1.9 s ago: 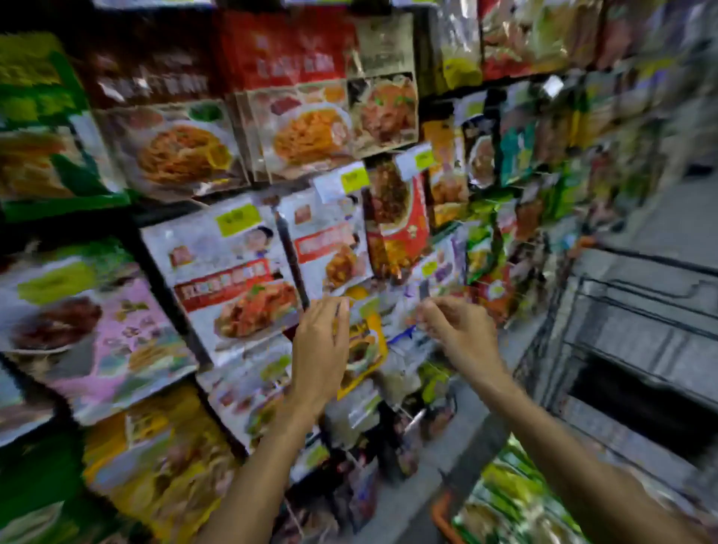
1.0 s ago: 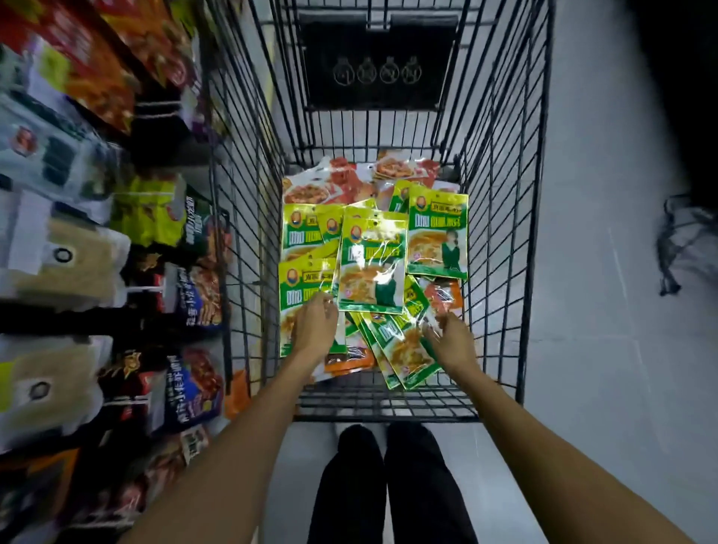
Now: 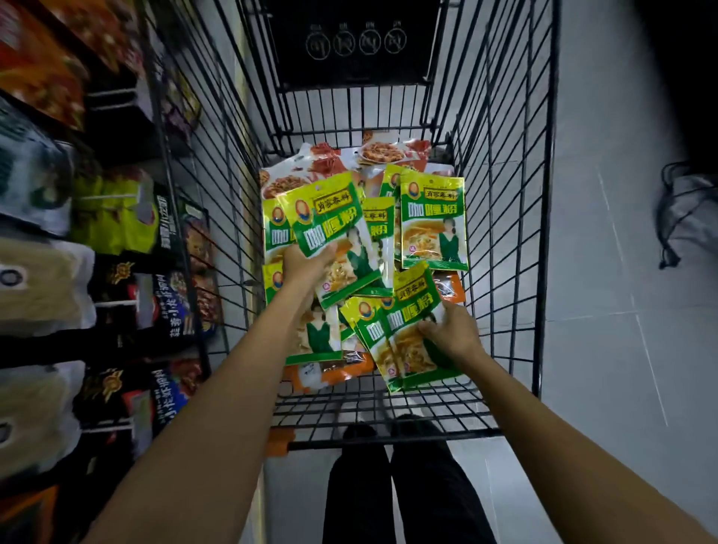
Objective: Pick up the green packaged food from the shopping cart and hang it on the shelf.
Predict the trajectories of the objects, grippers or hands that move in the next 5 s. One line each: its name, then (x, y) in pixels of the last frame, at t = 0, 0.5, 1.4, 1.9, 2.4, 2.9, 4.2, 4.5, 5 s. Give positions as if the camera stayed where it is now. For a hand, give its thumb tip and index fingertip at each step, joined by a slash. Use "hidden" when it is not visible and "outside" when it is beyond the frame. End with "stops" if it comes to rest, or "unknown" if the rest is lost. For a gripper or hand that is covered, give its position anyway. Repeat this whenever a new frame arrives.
green curry powder packet: (415, 325) (415, 152) hidden hidden hidden hidden hidden hidden hidden
green curry powder packet: (331, 238) (44, 89) hidden hidden hidden hidden hidden hidden hidden
left hand: (331, 239)/(300, 242) (93, 111)/(81, 98) unknown
right hand: (418, 317)/(425, 313) (421, 156)/(426, 170) unknown

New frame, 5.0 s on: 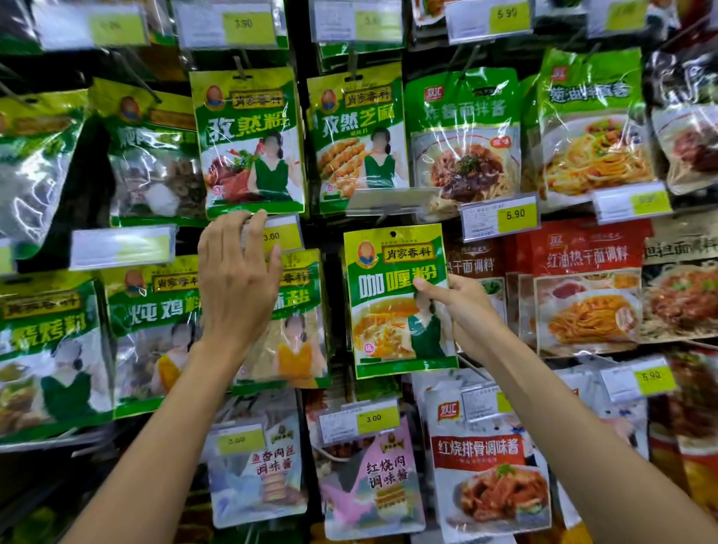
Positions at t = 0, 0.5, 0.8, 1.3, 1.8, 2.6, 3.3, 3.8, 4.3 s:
green curry powder packet: (399, 301) (397, 308) (397, 304) (392, 297) (379, 298) stops
left hand: (269, 239)/(252, 213) (267, 238)/(250, 212) (268, 237)/(250, 213) (269, 237)/(251, 213) (273, 243)/(261, 214) outside outside outside outside
right hand: (410, 279)/(426, 305) (407, 286)/(422, 306) (407, 285)/(418, 300) (396, 281)/(401, 289) (428, 290)/(436, 287) unknown

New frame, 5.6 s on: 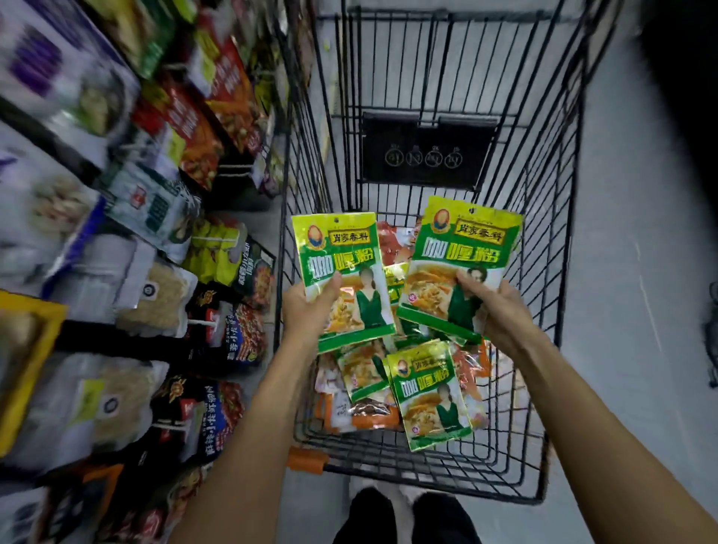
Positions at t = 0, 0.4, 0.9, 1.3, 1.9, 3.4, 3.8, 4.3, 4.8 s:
green curry powder packet: (458, 269) outside hidden hidden hidden hidden hidden hidden hidden
green curry powder packet: (342, 280) outside hidden hidden hidden hidden hidden hidden hidden
left hand: (340, 271)/(328, 289) outside unknown
right hand: (458, 277)/(466, 284) (281, 18)/(306, 46) unknown

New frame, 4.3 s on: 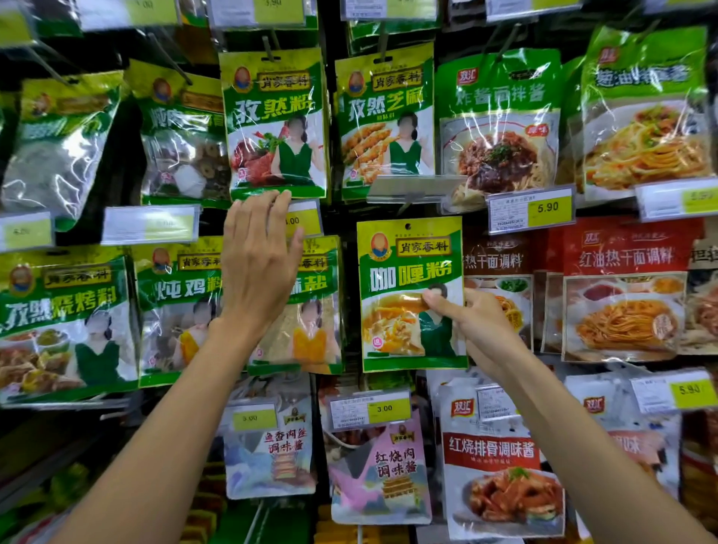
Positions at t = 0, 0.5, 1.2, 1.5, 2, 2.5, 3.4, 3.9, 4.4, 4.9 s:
left hand: (295, 222)/(275, 194) (296, 221)/(276, 191) (296, 221)/(277, 191) (313, 232)/(304, 198) outside outside outside outside outside outside
right hand: (423, 292)/(419, 302) (422, 293)/(423, 307) (413, 286)/(433, 294) (450, 293)/(467, 290) outside unknown

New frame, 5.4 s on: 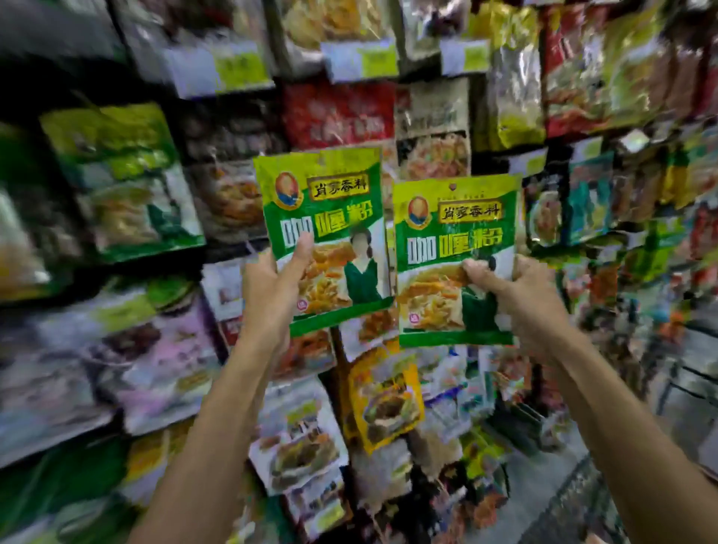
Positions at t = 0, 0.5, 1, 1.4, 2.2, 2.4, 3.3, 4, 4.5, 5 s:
green curry powder packet: (325, 239) outside outside outside (36, 204) (68, 198) (122, 187) (132, 182) stops
green curry powder packet: (455, 260) (141, 199) (122, 177) (133, 187) (120, 139) hidden hidden hidden hidden hidden
left hand: (310, 232)/(314, 232) outside outside outside outside/(35, 203) (7, 175)/(34, 215) outside outside (358, 336)/(365, 343) outside
right hand: (465, 256)/(475, 292) (145, 189)/(171, 208) (127, 170)/(145, 182) (131, 178)/(150, 186) (70, 163)/(101, 204) (110, 177)/(118, 205) (145, 161)/(154, 184) (170, 170)/(188, 171) (435, 349)/(425, 361) outside

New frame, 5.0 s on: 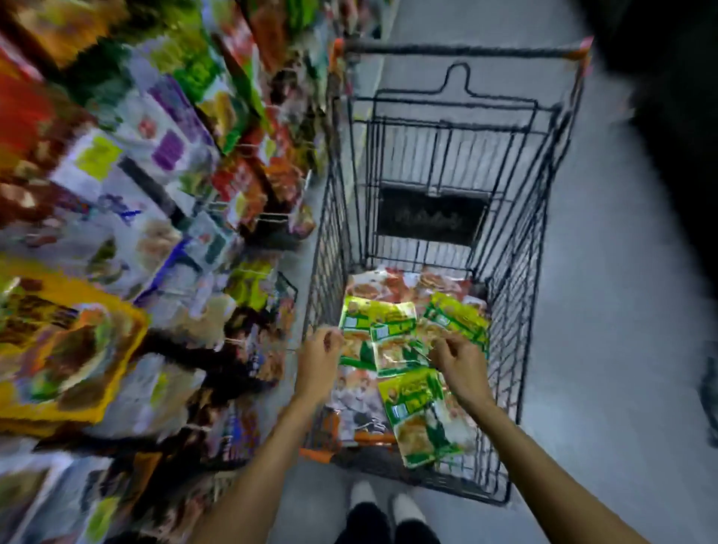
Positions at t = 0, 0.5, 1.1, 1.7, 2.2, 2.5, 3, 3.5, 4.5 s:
green curry powder packet: (398, 342) (398, 342) (395, 336) (374, 315) (254, 231) outside hidden hidden hidden
green curry powder packet: (452, 326) (452, 326) (447, 334) (443, 321) (379, 220) (99, 73) hidden hidden hidden
left hand: (335, 334)/(341, 339) (362, 346)/(364, 350) (392, 346)/(373, 343) (374, 318)/(358, 317) (261, 237)/(232, 236) outside unknown
right hand: (438, 338)/(433, 360) (453, 347)/(456, 356) (447, 343)/(470, 352) (445, 331)/(452, 334) (380, 230)/(388, 236) (131, 108)/(143, 117) unknown

